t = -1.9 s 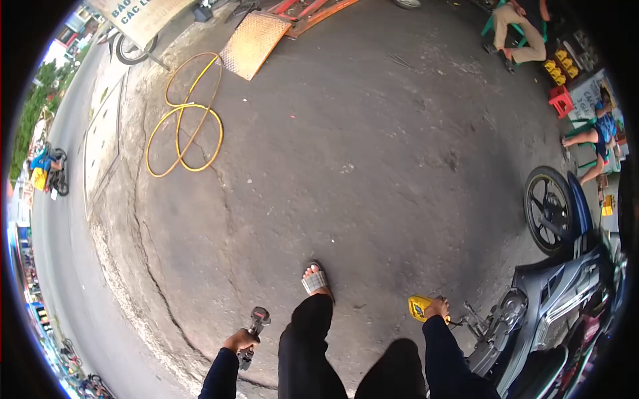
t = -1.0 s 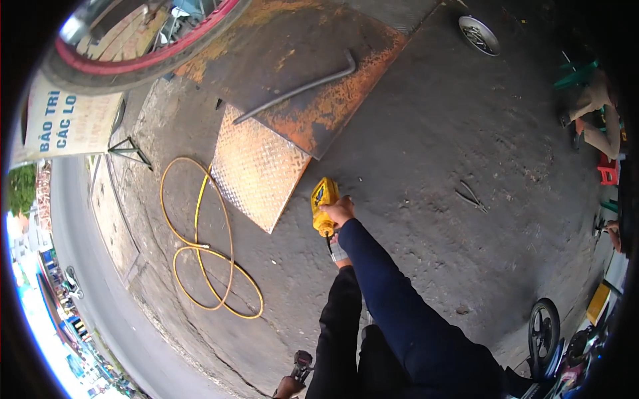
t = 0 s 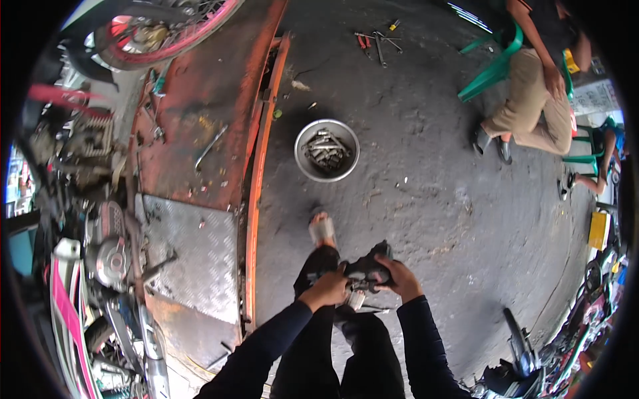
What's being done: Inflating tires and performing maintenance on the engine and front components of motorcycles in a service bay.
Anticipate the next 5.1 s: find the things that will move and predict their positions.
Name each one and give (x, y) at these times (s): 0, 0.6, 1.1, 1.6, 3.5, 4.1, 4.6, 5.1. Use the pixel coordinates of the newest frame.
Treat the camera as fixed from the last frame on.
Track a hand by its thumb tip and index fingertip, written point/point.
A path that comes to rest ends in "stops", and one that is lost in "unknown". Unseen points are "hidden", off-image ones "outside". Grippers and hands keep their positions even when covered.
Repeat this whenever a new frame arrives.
cordless impact wrench: (365, 271) (360, 136) (323, 156) (323, 156) hidden hidden hidden hidden
yellow air hose: (229, 373) (229, 373) (229, 373) (229, 373) outside outside outside outside
left hand: (346, 290)/(350, 281) (323, 163)/(318, 163) (301, 365)/(301, 362) (462, 356)/(466, 353) outside outside outside outside
right hand: (379, 257)/(377, 260) (367, 144)/(378, 133) (359, 182)/(358, 181) (419, 256)/(420, 252) unknown

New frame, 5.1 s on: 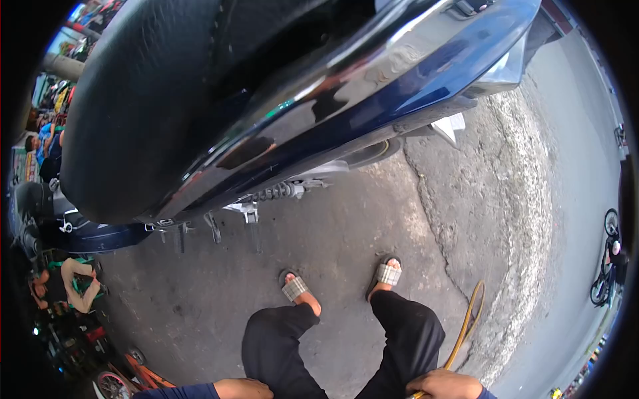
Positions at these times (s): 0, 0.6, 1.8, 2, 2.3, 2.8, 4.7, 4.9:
yellow air hose: (465, 324) (436, 236) (433, 230) (405, 217) (390, 215) (385, 218) (377, 218) (378, 219)
left hand: outside/(267, 396) (369, 118)/(375, 124) (367, 111)/(370, 120) (368, 118)/(372, 123) (357, 123)/(370, 130) (362, 116)/(370, 128) (374, 133)/(373, 126) (375, 132)/(373, 126)
right hand: (419, 388)/(421, 383) (365, 264)/(364, 258) (385, 175)/(390, 182) (384, 174)/(386, 185) (376, 167)/(379, 183) (373, 162)/(374, 179) stops

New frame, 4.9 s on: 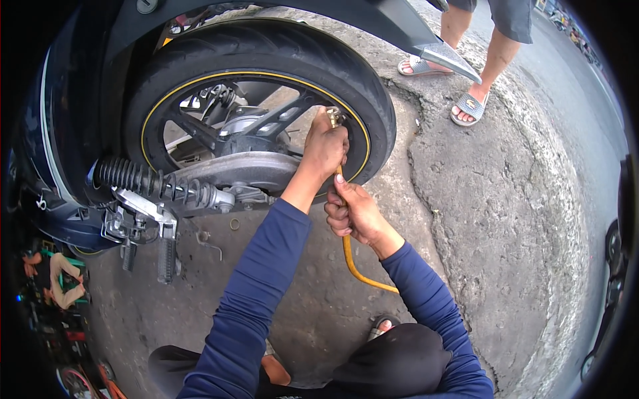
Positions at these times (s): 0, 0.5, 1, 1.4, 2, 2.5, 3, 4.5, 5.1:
yellow air hose: (351, 265) (353, 268) (368, 212) (450, 316) (447, 321) (412, 329) (382, 305) (131, 265) (125, 282)
left hand: (343, 131)/(341, 123) (344, 135)/(341, 125) (316, 121)/(325, 112) (330, 109)/(335, 116) (332, 113)/(330, 108) (347, 114)/(347, 107) (334, 284)/(337, 277) (87, 242)/(86, 242) (88, 240)/(89, 244)
right hand: (343, 173)/(344, 202) (343, 173)/(344, 202) (359, 222)/(369, 237) (368, 316)/(379, 314) (360, 328)/(372, 327) (366, 329)/(378, 326) (397, 303)/(403, 297) (129, 267)/(133, 267) (123, 285)/(127, 283)

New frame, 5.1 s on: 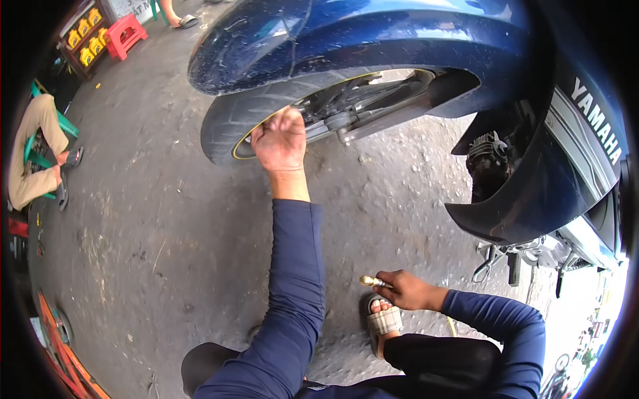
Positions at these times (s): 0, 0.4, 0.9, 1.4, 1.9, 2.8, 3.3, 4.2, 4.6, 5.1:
yellow air hose: (379, 283) (421, 302) (427, 298) (433, 294) (427, 293) (255, 118) (257, 124) (250, 127) (235, 133) (303, 187)
left hand: (252, 117)/(258, 132) (250, 115)/(257, 130) (247, 114)/(255, 129) (245, 111)/(251, 125) (260, 113)/(272, 117) (249, 121)/(225, 93) (249, 111)/(223, 95) (242, 117)/(220, 93) (233, 118)/(204, 94) (266, 111)/(226, 87)
right hand: (379, 290)/(382, 286) (374, 317)/(372, 311) (378, 313)/(376, 307) (388, 310)/(388, 305) (380, 302)/(383, 296) (254, 121)/(254, 113) (249, 139)/(249, 134) (242, 144)/(247, 132) (236, 143)/(238, 129) (256, 136)/(264, 130)

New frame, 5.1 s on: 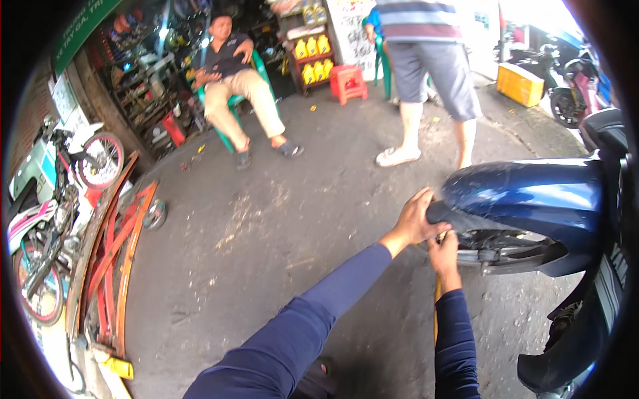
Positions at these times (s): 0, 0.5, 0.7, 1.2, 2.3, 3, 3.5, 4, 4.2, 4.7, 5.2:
yellow air hose: (437, 289) (441, 345) (432, 324) (504, 309) (521, 257) outside (507, 395) (504, 244) (470, 236) (412, 313) (485, 392)
motorcycle front wheel with yellow rim stripe: (494, 244) (493, 240) (481, 217) (512, 214) (516, 216) (505, 217) (510, 220) stops
left hand: (450, 228)/(433, 198) (449, 230)/(442, 192) (446, 196)/(440, 161) (486, 151)/(477, 134) (493, 244)/(490, 240) (505, 310)/(506, 282) (469, 292)/(469, 290) (464, 218)/(468, 221) (427, 195)/(431, 202) (407, 249)/(408, 245) (456, 305)/(455, 300)
right hand: (430, 238)/(436, 237) (427, 300)/(427, 296) (436, 340)/(439, 336) (501, 315)/(502, 320) (530, 270)/(533, 260) (543, 238)/(544, 242) (537, 236)/(538, 240) (506, 261)/(506, 234) (473, 252)/(472, 225) (422, 332)/(416, 315) (461, 387)/(465, 379)

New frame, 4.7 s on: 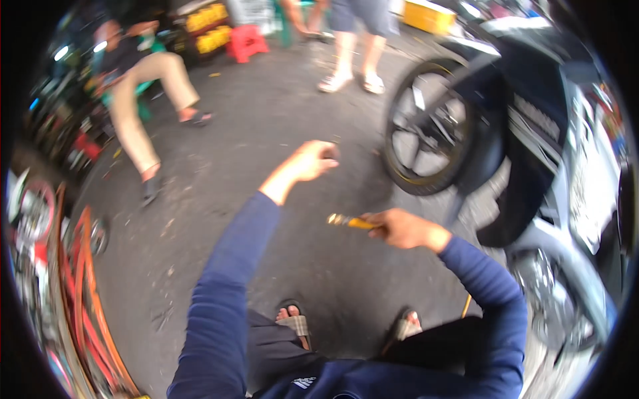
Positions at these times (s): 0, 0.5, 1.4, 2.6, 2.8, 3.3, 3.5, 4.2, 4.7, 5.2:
yellow air hose: (359, 222) (461, 281) (425, 240) stops
motorcycle front wheel with yellow rim stripe: (431, 128) (431, 128) (431, 128) (432, 118) (425, 118) (423, 121) stops
left hand: (336, 166)/(336, 163) (400, 209)/(398, 206) (448, 206)/(449, 203) (424, 83)/(417, 53) (419, 90)/(412, 58) (423, 92)/(410, 59) (424, 89)/(408, 55) (423, 89)/(400, 51) stops
right hand: (375, 235)/(364, 222) (435, 283)/(435, 275) (447, 201)/(447, 193) (382, 107)/(379, 106) (368, 99)/(368, 95) (369, 97)/(366, 96) (371, 92)/(364, 99) (376, 94)/(375, 92) (368, 98)/(371, 92) (369, 96)/(366, 94)

